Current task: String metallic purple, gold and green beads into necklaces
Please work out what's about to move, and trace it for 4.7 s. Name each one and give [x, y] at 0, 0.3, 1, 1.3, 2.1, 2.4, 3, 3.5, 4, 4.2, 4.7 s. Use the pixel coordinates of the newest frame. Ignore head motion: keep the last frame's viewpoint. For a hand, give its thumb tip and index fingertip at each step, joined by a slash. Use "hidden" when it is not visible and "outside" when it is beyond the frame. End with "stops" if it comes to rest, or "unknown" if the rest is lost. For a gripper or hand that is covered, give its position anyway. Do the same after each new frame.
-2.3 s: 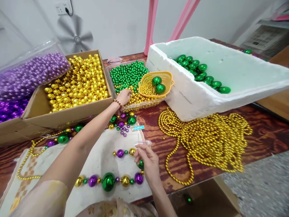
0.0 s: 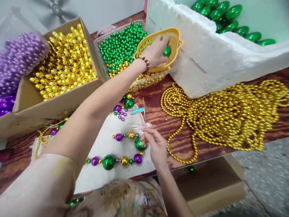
large green bead: [149, 60] [142, 68] [120, 127] [111, 121] [99, 109] [98, 110] [97, 112] [94, 116] [96, 113] [94, 113] [100, 118]
long threaded beading needle: [144, 112] [140, 111] [123, 101] [120, 104] [105, 132] [104, 130] [103, 131] [100, 131] [101, 128] [98, 129] [91, 118]
left hand: [167, 57]/[171, 48] [139, 74]/[140, 58] [116, 138]/[111, 124] [95, 119]/[104, 116] [79, 106]/[88, 107] [77, 107]/[87, 106] [71, 113]/[81, 107] [64, 122]/[73, 112] [66, 119]/[76, 108] [67, 118]/[75, 107] [75, 123]/[82, 113]
right hand: [145, 131]/[143, 131] [141, 132]/[139, 130] [121, 119]/[121, 118] [118, 123]/[120, 120] [113, 145]/[109, 143] [113, 143]/[109, 143] [109, 141]/[106, 142] [104, 139]/[102, 140] [104, 137]/[103, 138] [101, 138]/[100, 141] [98, 135]/[97, 136]

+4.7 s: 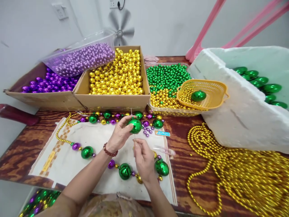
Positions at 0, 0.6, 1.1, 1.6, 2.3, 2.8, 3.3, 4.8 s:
large green bead: [135, 126] [135, 131] [160, 140] [173, 144] [175, 146] [175, 146] [170, 145] [135, 144]
long threaded beading needle: [133, 124] [132, 122] [163, 128] [181, 134] [188, 134] [187, 132] [179, 130] [127, 134]
left hand: [134, 124]/[134, 117] [135, 133]/[135, 122] [165, 103]/[169, 105] [156, 105]/[158, 103] [157, 104]/[160, 103] [166, 106]/[166, 106] [146, 135]/[147, 135] [117, 119]/[118, 119]
right hand: [136, 142]/[132, 142] [138, 139]/[135, 141] [159, 147]/[157, 150] [170, 151]/[168, 153] [170, 153]/[169, 155] [171, 153]/[169, 155] [167, 153]/[166, 155] [140, 151]/[139, 157]

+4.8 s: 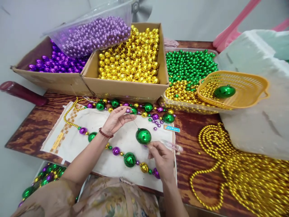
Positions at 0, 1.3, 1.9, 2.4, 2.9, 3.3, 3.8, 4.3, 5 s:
large green bead: [144, 136] [137, 131] [136, 140] [145, 143] [143, 145] [138, 144] stops
long threaded beading needle: [137, 125] [158, 113] [180, 104] [196, 78] [174, 39] [158, 42] [179, 68] [162, 116] [155, 128]
small lilac bead: [128, 111] [159, 114] hidden hidden hidden [134, 135] stops
partly strung purple, gold and green necklace: [130, 160] [130, 160] [130, 160] [129, 160] [127, 166] [127, 165] stops
left hand: [128, 108]/[129, 109] [149, 121]/[148, 124] [148, 129]/[148, 129] [147, 132]/[149, 133] [145, 132]/[146, 134] [135, 128]/[137, 130] [132, 130]/[132, 131] [131, 129]/[130, 130] [138, 75]/[143, 73]
right hand: [149, 144]/[148, 150] [164, 102]/[161, 106] [161, 115]/[159, 115] [186, 94]/[181, 101] [165, 49]/[167, 75] [155, 76]/[149, 85] [163, 98]/[159, 95] [165, 128]/[162, 126] [153, 137]/[150, 135]

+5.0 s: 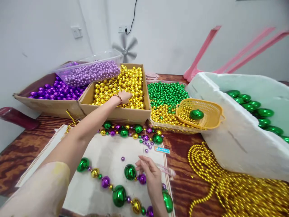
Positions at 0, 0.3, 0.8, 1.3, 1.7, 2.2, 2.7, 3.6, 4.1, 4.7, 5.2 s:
long threaded beading needle: [143, 149] [146, 148] [136, 144] [125, 150] [124, 150] [125, 149] [124, 137] [139, 142] [128, 144] [122, 145] [121, 144]
medium gold bead: hidden hidden [122, 137] [115, 130] [115, 130] [117, 132] [128, 149] [140, 156] [132, 153] [127, 155] [125, 154]
left hand: [127, 101]/[131, 99] [127, 99]/[128, 98] [120, 134]/[124, 132] [112, 125]/[117, 126] [112, 125]/[116, 127] [114, 128]/[119, 127] [128, 150]/[130, 143] [139, 142]/[141, 143] [118, 132]/[120, 130] [113, 131]/[115, 127] [114, 131]/[115, 127]
right hand: [141, 160]/[139, 157] [143, 161]/[141, 159] [138, 161]/[135, 158] [132, 165]/[127, 163] [131, 165]/[126, 163] [130, 162]/[126, 161] [130, 156]/[127, 159] [141, 162]/[137, 164] [136, 162]/[132, 162] [131, 163]/[128, 163] [130, 162]/[126, 163]

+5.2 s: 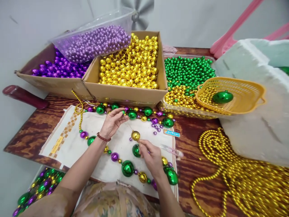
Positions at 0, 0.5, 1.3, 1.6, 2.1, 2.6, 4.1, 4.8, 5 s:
long threaded beading needle: [131, 126] [139, 120] [142, 113] [144, 115] [136, 118] [132, 120] [130, 120] [134, 129] [139, 132]
medium gold bead: [135, 136] [139, 131] [141, 127] [143, 128] [139, 132] [137, 133] [134, 130] [139, 137] [143, 139]
small green bead: [124, 112] [139, 122] [141, 120] [143, 122] [137, 125] [134, 126] [131, 124] [136, 132] hidden
medium purple bead: hidden hidden hidden hidden [118, 104] [122, 109] [129, 117] [132, 127] [137, 129]
left hand: [124, 113]/[125, 109] [140, 122]/[140, 117] [86, 68]/[85, 71] [87, 74]/[84, 74] [117, 104]/[120, 98] [120, 107]/[121, 105] [128, 116]/[129, 110] [140, 119]/[141, 117] [156, 122]/[158, 119]
right hand: [141, 144]/[136, 144] [139, 138]/[137, 138] [140, 132]/[139, 135] [142, 134]/[140, 136] [141, 139]/[139, 140] [140, 141]/[137, 142] [136, 137]/[133, 138] [143, 141]/[141, 143] [146, 143]/[144, 146]

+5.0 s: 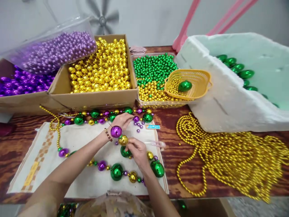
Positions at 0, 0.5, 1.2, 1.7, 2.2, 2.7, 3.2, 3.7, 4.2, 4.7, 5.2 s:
long threaded beading needle: [118, 134] [126, 133] [128, 130] [115, 124] [112, 127] [110, 126] [119, 120] [123, 121] [135, 109] [124, 103] [122, 95]
medium gold bead: [123, 140] [130, 140] [132, 139] [124, 137] [121, 138] [116, 135] hidden hidden hidden [110, 141] [112, 143]
small green bead: hidden hidden hidden [119, 130] [116, 131] [112, 129] hidden hidden hidden hidden hidden
medium purple bead: [116, 131] [125, 132] [128, 129] [115, 124] [112, 126] [106, 124] [112, 126] [118, 128] [115, 132] [113, 136] hidden
small gold bead: hidden hidden hidden [102, 114] [97, 115] [100, 119] [111, 122] [121, 124] [120, 123] hidden hidden
left hand: [133, 120]/[134, 117] [156, 96]/[156, 93] [152, 97]/[153, 96] [101, 113]/[103, 110] [96, 114]/[100, 111] [99, 117]/[102, 115] [115, 115]/[118, 112] [123, 126]/[125, 121] [122, 126]/[123, 129] [119, 129]/[120, 131] [116, 133]/[119, 132]
right hand: [127, 143]/[125, 147] [134, 143]/[132, 147] [135, 143]/[133, 147] [128, 143]/[127, 145] [125, 143]/[124, 146] [120, 140]/[120, 142] [123, 129]/[123, 128] [124, 118]/[125, 121] [125, 115]/[127, 118] [121, 115]/[122, 118] [122, 111]/[124, 114]

